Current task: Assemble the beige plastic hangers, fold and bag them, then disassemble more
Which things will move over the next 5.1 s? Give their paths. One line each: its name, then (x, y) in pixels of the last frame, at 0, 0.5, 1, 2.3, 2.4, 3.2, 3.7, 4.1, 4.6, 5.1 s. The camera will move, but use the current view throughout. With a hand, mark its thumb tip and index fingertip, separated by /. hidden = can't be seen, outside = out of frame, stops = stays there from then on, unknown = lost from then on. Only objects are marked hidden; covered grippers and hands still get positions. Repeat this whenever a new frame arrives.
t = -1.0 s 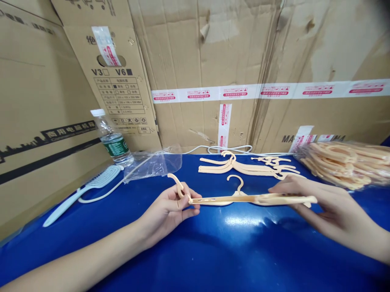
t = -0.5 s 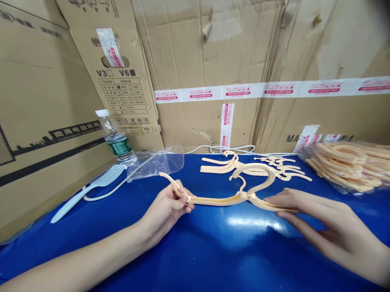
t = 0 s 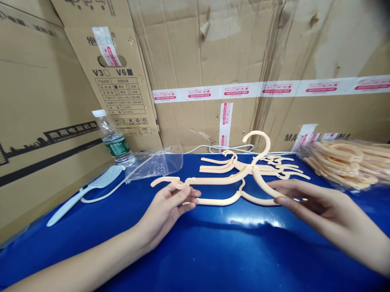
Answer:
beige plastic hanger: (240, 192) (240, 192) (240, 192) (245, 189) (245, 189) (246, 188) (248, 187) (248, 187) (246, 186) (249, 184)
beige plastic hanger: (250, 168) (243, 195) (247, 195) (250, 194) stops
beige hanger end piece: (172, 182) (190, 202) (194, 200) (201, 195) (202, 195) (203, 193) (203, 191) (202, 192) (199, 192) (202, 191)
left hand: (195, 190)/(193, 197) (216, 265)/(230, 260) (211, 252)/(224, 234) (193, 204)/(200, 192) (194, 204)/(200, 192) (193, 203)/(198, 190) (194, 201)/(196, 193) (193, 201)/(194, 195) (190, 202)/(192, 194) (195, 198)/(198, 194)
right hand: (277, 199)/(266, 191) (274, 213)/(273, 217) (281, 210)/(266, 194) (308, 207)/(306, 202) (307, 206)/(303, 200) (319, 199)/(301, 190) (320, 200)/(310, 195) (327, 198)/(326, 201) (324, 198)/(309, 197) (328, 197)/(323, 199)

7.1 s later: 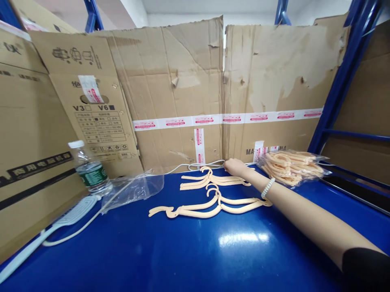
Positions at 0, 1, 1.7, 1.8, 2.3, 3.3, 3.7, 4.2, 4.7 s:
beige plastic hanger: (210, 181) (210, 181) (210, 180) (210, 179) (209, 168) (227, 188) (224, 194) (217, 192) (220, 197)
beige hanger end piece: hidden (208, 174) (182, 197) (181, 196) (154, 197) (160, 201) stops
right hand: (224, 172)/(223, 167) (220, 178)/(227, 178) (226, 184)/(226, 185) (229, 184)/(228, 184) (231, 178)/(234, 179) (241, 193)/(239, 192) (241, 194)/(239, 192) (237, 200)/(235, 199) (241, 195)/(238, 194)

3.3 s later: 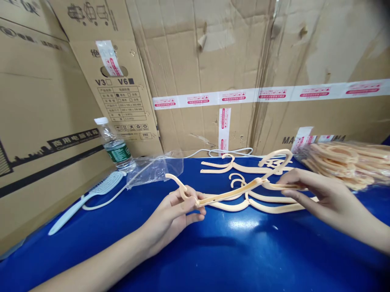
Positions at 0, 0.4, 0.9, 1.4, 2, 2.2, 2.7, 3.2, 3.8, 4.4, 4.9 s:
beige plastic hanger: (260, 182) (257, 188) (247, 184) (250, 190) (246, 195) (244, 187) (252, 163) (250, 198) (252, 201) (251, 196) (249, 196)
beige hanger end piece: (182, 188) (185, 187) (180, 191) (182, 188) (177, 191) (175, 191) (181, 175) (194, 206) (187, 201) (190, 196) (195, 204)
left hand: (198, 197)/(197, 202) (200, 198)/(197, 201) (200, 199)/(189, 203) (196, 198)/(189, 202) (198, 200)/(186, 202) (198, 198)/(186, 200) (209, 212)/(207, 219) (217, 253)/(237, 252) (209, 247)/(222, 229) (208, 245)/(222, 220) (194, 205)/(201, 187)
right hand: (285, 191)/(281, 189) (286, 193)/(283, 190) (281, 200)/(276, 198) (287, 194)/(282, 192) (285, 205)/(275, 202) (285, 207)/(274, 202) (283, 192)/(277, 190) (287, 213)/(287, 218) (294, 212)/(290, 218) (292, 204)/(270, 195) (283, 204)/(271, 196)

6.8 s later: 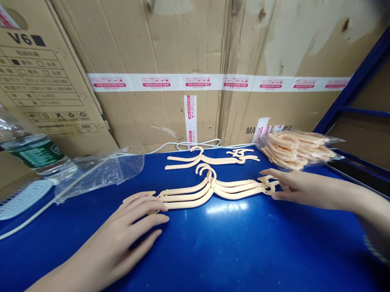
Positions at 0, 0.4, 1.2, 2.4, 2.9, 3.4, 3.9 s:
beige hanger end piece: (146, 204) (143, 202) (137, 211) stops
beige hanger end piece: hidden hidden hidden (230, 151) (209, 145) (147, 213) (124, 211)
left hand: (154, 228)/(171, 222) (154, 232)/(171, 226) (158, 240)/(175, 242) (158, 245)/(173, 247) (163, 252)/(179, 248) (164, 226)/(166, 226) (157, 209)/(149, 218)
right hand: (270, 191)/(259, 177) (266, 181)/(257, 172) (254, 157)/(249, 157) (227, 152)/(228, 147) (219, 140)/(219, 138) (154, 237)/(166, 219) (221, 162)/(217, 161)

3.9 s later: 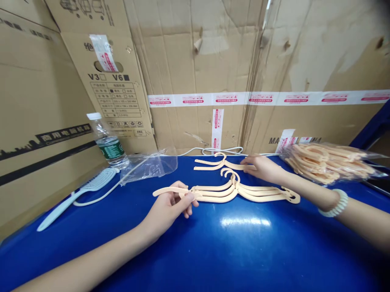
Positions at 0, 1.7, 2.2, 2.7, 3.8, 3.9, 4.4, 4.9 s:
beige plastic hanger: (224, 164) (244, 187) (241, 189) (237, 185) (241, 184) (241, 184) (239, 195) (238, 194)
beige hanger end piece: (177, 191) (180, 179) (179, 180) (174, 180) (186, 199) (187, 201) (179, 204) (180, 196)
left hand: (200, 192)/(191, 199) (191, 190)/(188, 191) (190, 191)/(184, 194) (190, 190)/(182, 193) (209, 253)/(232, 245) (210, 256)/(239, 253) (203, 238)/(221, 233) (201, 234)/(217, 220)

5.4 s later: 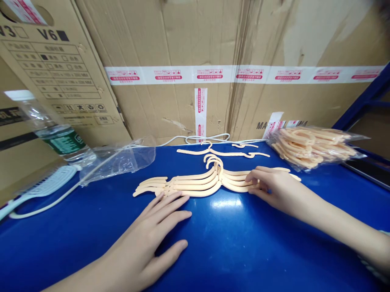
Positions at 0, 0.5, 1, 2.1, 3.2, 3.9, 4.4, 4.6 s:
left hand: (179, 242)/(194, 218) (181, 245)/(195, 216) (179, 241)/(196, 223) (175, 235)/(193, 232) (176, 236)/(194, 232) (182, 248)/(195, 231) (179, 242)/(189, 236) (174, 235)/(174, 249)
right hand: (254, 187)/(249, 185) (255, 183)/(250, 183) (254, 192)/(253, 196) (254, 218)/(253, 232) (249, 220)/(245, 231) (248, 220)/(252, 235) (252, 161)/(250, 163) (251, 146)/(254, 149)

